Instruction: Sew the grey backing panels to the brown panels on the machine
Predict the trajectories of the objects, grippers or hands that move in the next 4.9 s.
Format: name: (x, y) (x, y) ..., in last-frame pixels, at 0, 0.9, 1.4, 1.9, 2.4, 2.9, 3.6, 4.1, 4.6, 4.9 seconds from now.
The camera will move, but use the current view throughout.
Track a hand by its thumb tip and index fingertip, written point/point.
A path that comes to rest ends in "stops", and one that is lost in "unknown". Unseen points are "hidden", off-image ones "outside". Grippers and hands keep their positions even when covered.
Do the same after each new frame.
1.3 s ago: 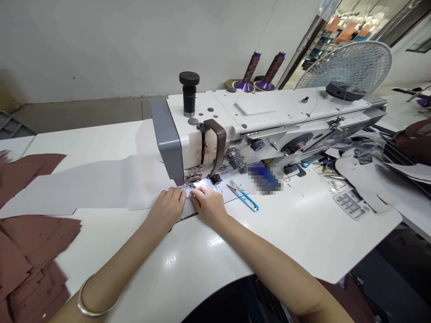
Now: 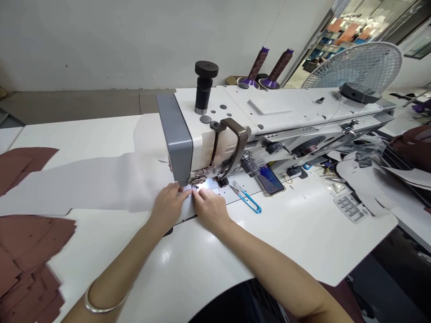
long grey-backed brown panel: (81, 182) (81, 182) (132, 226) (183, 271) (187, 269) (189, 262) (188, 255) (188, 249) (185, 238) (184, 233)
grey-backed panel with brown trim: (148, 139) (146, 139) (130, 176) stops
right hand: (198, 198)/(194, 194) (198, 197)/(195, 196) (198, 199)/(197, 199) (202, 199)/(199, 201) (200, 206)/(197, 201) stops

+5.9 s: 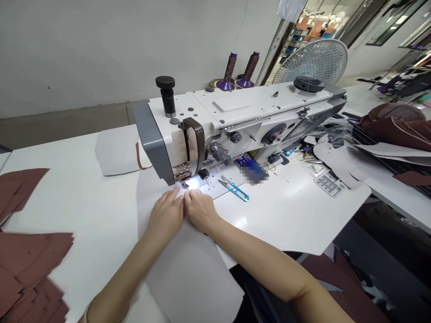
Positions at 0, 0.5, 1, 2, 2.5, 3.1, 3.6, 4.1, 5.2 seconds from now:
long grey-backed brown panel: (183, 247) (180, 238) (178, 231) (156, 193) (152, 191) (150, 190) (149, 185) (146, 182) (143, 175)
left hand: (178, 203)/(183, 198) (177, 200)/(181, 192) (175, 202)/(181, 192) (177, 202)/(183, 193) (178, 200)/(189, 191) (180, 200)/(187, 191) stops

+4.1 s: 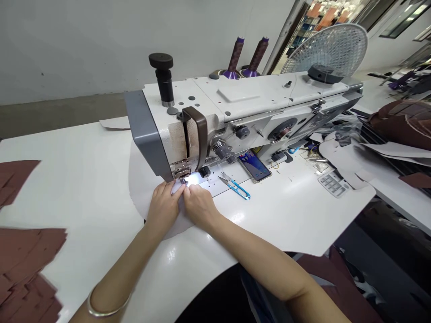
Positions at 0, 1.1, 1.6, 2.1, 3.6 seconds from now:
long grey-backed brown panel: (143, 178) (139, 170) (139, 167) (140, 160) (141, 155)
right hand: (190, 195)/(186, 196) (189, 196)/(186, 196) (188, 196)/(184, 195) (189, 195)/(185, 195) (180, 200)/(180, 198)

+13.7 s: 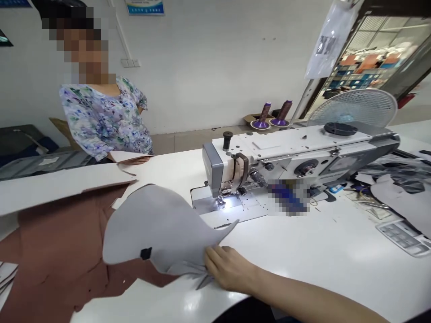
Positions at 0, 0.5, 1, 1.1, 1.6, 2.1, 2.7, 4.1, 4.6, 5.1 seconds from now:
blue thread snips: (204, 281) (236, 277) (279, 261) (282, 259) (287, 248) stops
brown and grey panel with black clips: (158, 229) (177, 233) (177, 236) (177, 236) (174, 238) (172, 243) (176, 248) (168, 219) (166, 217) (167, 215)
right hand: (207, 260)/(206, 261) (245, 264)/(231, 251) (288, 258)/(275, 246) (287, 255)/(280, 245) (223, 274)/(233, 267) (230, 273)/(232, 278) (234, 272)/(225, 273) (199, 235)/(204, 240) (200, 229)/(206, 234) (218, 255)/(211, 248)

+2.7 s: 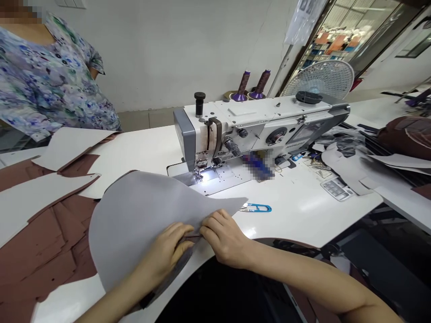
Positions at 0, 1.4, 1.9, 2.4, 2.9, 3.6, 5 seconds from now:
brown and grey panel with black clips: (150, 223) (141, 197) (139, 195) (140, 194) (141, 192) (145, 181) (149, 172)
left hand: (191, 239)/(195, 240) (168, 204)/(178, 196) (169, 203)/(177, 197) (176, 205)/(183, 200) (181, 201)/(185, 197) (186, 191)/(188, 192) (191, 183)/(193, 182)
right hand: (207, 233)/(200, 235) (175, 208)/(181, 212) (177, 202)/(182, 206) (194, 222)/(187, 218) (185, 228)/(178, 220) (189, 215)/(184, 210) (197, 202)/(191, 195)

